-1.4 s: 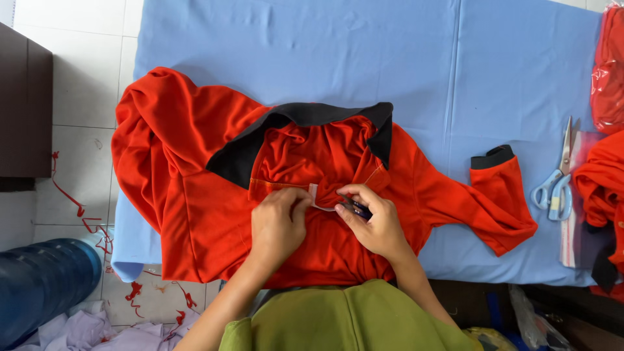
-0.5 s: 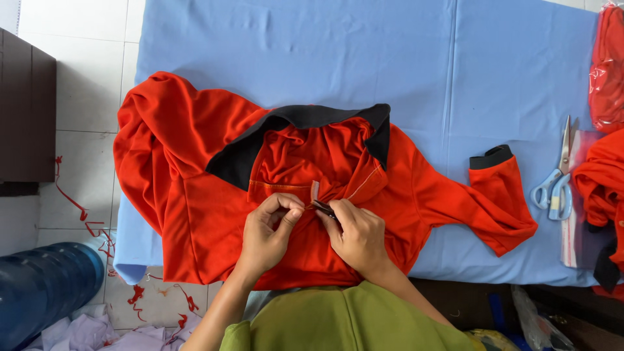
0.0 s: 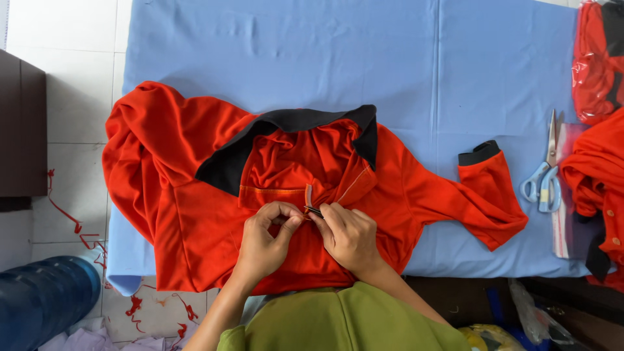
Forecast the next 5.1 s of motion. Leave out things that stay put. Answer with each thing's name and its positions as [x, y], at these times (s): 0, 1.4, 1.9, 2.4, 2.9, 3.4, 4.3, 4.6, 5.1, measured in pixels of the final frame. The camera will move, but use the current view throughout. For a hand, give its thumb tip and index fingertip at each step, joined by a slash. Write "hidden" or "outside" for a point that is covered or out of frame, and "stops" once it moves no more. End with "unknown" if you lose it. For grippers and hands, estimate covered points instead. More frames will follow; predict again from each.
small dark thread snips: [315, 212] [328, 153] [337, 187] [411, 179] [384, 164] [383, 163] [381, 165] [386, 168] [290, 202]
left hand: [299, 221]/[300, 225] [302, 198]/[287, 183] [300, 182]/[314, 175] [323, 198]/[333, 180] [254, 193]/[243, 202] [241, 200]/[248, 200] [226, 231]/[232, 231] [154, 252]/[154, 250] [239, 218]/[243, 214]
right hand: [313, 221]/[322, 216] [309, 160]/[299, 162] [300, 198]/[312, 161] [387, 167]/[395, 173] [375, 160]/[371, 160] [378, 161]/[376, 163] [378, 163]/[376, 163] [382, 161]/[378, 159] [281, 200]/[272, 201]

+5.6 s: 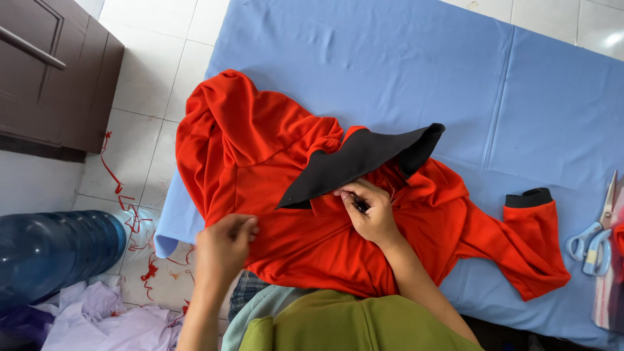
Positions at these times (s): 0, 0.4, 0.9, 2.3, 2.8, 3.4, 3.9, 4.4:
red long-sleeved polo shirt with black collar: [327, 200] [326, 201] [325, 201] [345, 220] [364, 189] [383, 157] [361, 155] [389, 155]
small dark thread snips: [359, 203] [361, 202] [377, 195] [475, 209] [587, 156] outside [503, 208] [477, 202]
left hand: [253, 229]/[257, 227] [265, 249]/[271, 244] [227, 248]/[241, 247] [212, 131]/[225, 103] unknown
right hand: [340, 198]/[336, 195] [343, 198]/[339, 197] [354, 197]/[348, 195] [449, 202]/[457, 194] [566, 151]/[587, 139] outside [474, 200]/[484, 187] [458, 195]/[462, 199]

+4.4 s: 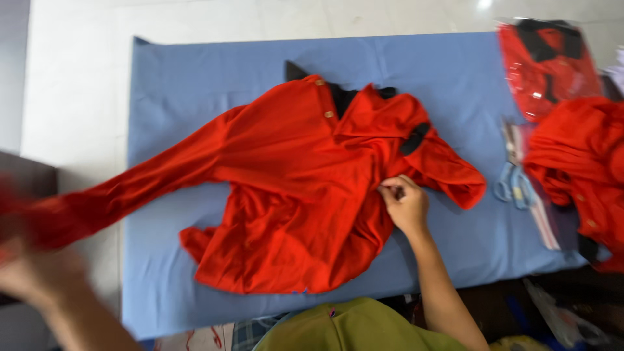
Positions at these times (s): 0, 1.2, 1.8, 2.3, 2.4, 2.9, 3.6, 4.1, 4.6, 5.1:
small dark thread snips: [398, 192] [420, 200] [410, 214] [446, 310] [435, 288] [303, 197] [260, 319] [275, 215] [275, 233] [272, 232]
left hand: [19, 212]/outside [259, 234]/[250, 217] [245, 233]/[242, 217] [248, 232]/[250, 234] [248, 232]/[251, 231] [257, 235]/[262, 222] [256, 237]/[256, 236] [257, 240]/[255, 230] [253, 235]/[254, 238] [254, 233]/[252, 238]
right hand: [382, 192]/[385, 194] [394, 200]/[399, 192] [386, 220]/[391, 218] [426, 338]/[437, 338] [405, 304]/[436, 306] [282, 208]/[285, 206] [247, 347]/[245, 339] [273, 228]/[262, 225] [274, 246]/[279, 240] [263, 244]/[270, 246]

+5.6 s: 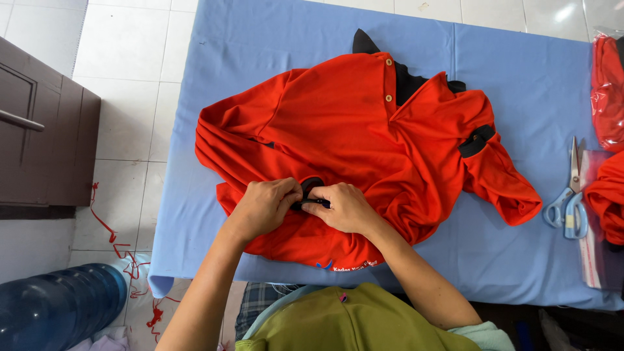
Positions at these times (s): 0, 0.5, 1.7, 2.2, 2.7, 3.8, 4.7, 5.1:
red long-sleeved polo shirt with black collar: [351, 161] [350, 160] [345, 160] [342, 161] [335, 164] [338, 163] [349, 165] [388, 103]
small dark thread snips: [316, 203] [385, 210] [383, 230] [388, 187] [418, 189] [413, 219] [482, 156] outside
left hand: [301, 197]/[294, 205] [196, 197]/[209, 203] [264, 222]/[267, 223] [168, 245]/[185, 257] [111, 281]/[57, 281] [179, 216]/[184, 234] [235, 131]/[215, 121] outside
right hand: [304, 211]/[308, 213] [370, 218]/[367, 213] [369, 236]/[369, 221] [366, 194]/[377, 178] [416, 198]/[421, 213] [413, 231]/[401, 236] [465, 159]/[473, 161] outside

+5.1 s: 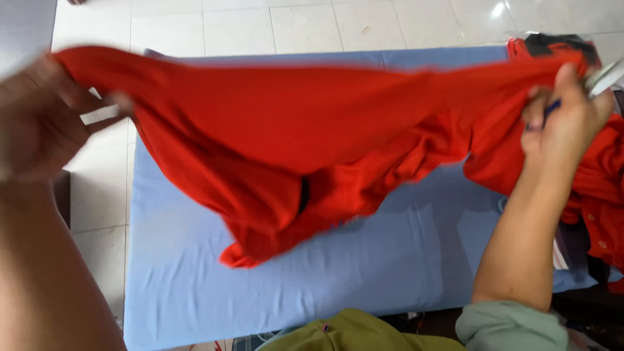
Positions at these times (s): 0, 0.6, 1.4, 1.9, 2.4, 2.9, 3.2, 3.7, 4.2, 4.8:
red long-sleeved polo shirt with black collar: [317, 146] [297, 108] [287, 174] [296, 177] [288, 171] [275, 187] [287, 188] [306, 160] [304, 166] [330, 173]
small dark thread snips: [580, 95] [416, 121] [445, 189] [370, 259] [553, 275] [470, 234] [402, 159] [447, 112] [440, 227] [473, 228]
left hand: [63, 73]/[93, 73] [282, 167]/[277, 178] [163, 285]/[173, 306] [225, 216]/[204, 195] [69, 275]/[66, 261] [103, 315]/[116, 293] [162, 227]/[156, 224] [170, 196]/[155, 177] [173, 245]/[173, 239] [176, 305]/[167, 294]
right hand: [567, 69]/[581, 74] [395, 124]/[402, 126] [423, 197]/[432, 199] [349, 280]/[361, 245] [542, 258]/[543, 248] [446, 239]/[434, 238] [389, 163]/[395, 167] [435, 114]/[443, 112] [425, 233]/[437, 237] [446, 220]/[457, 225]

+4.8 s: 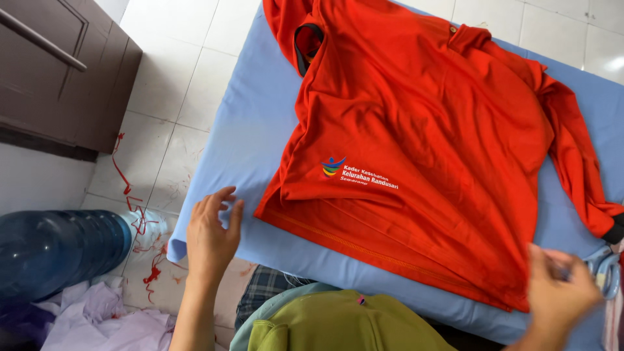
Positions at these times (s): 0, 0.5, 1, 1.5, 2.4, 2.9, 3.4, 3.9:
red long-sleeved polo shirt with black collar: [419, 151] [413, 159] [424, 166] [434, 161] [431, 170] [420, 166] [420, 164] [423, 169]
small dark thread snips: [561, 271] [314, 191] [355, 165] [352, 169] [362, 179] [362, 173] [361, 170] [325, 197]
left hand: [245, 211]/[238, 197] [258, 195]/[260, 197] [253, 195]/[255, 201] [283, 205]/[272, 183] [311, 194]/[311, 178] [317, 191]/[318, 193] [303, 187]/[307, 190] [295, 183]/[301, 183]
right hand: [530, 250]/[542, 260] [297, 201]/[303, 185] [338, 170]/[333, 168] [332, 175]/[330, 181] [340, 179]/[337, 187] [341, 174]/[338, 182] [341, 169]/[348, 167] [319, 205]/[321, 203]

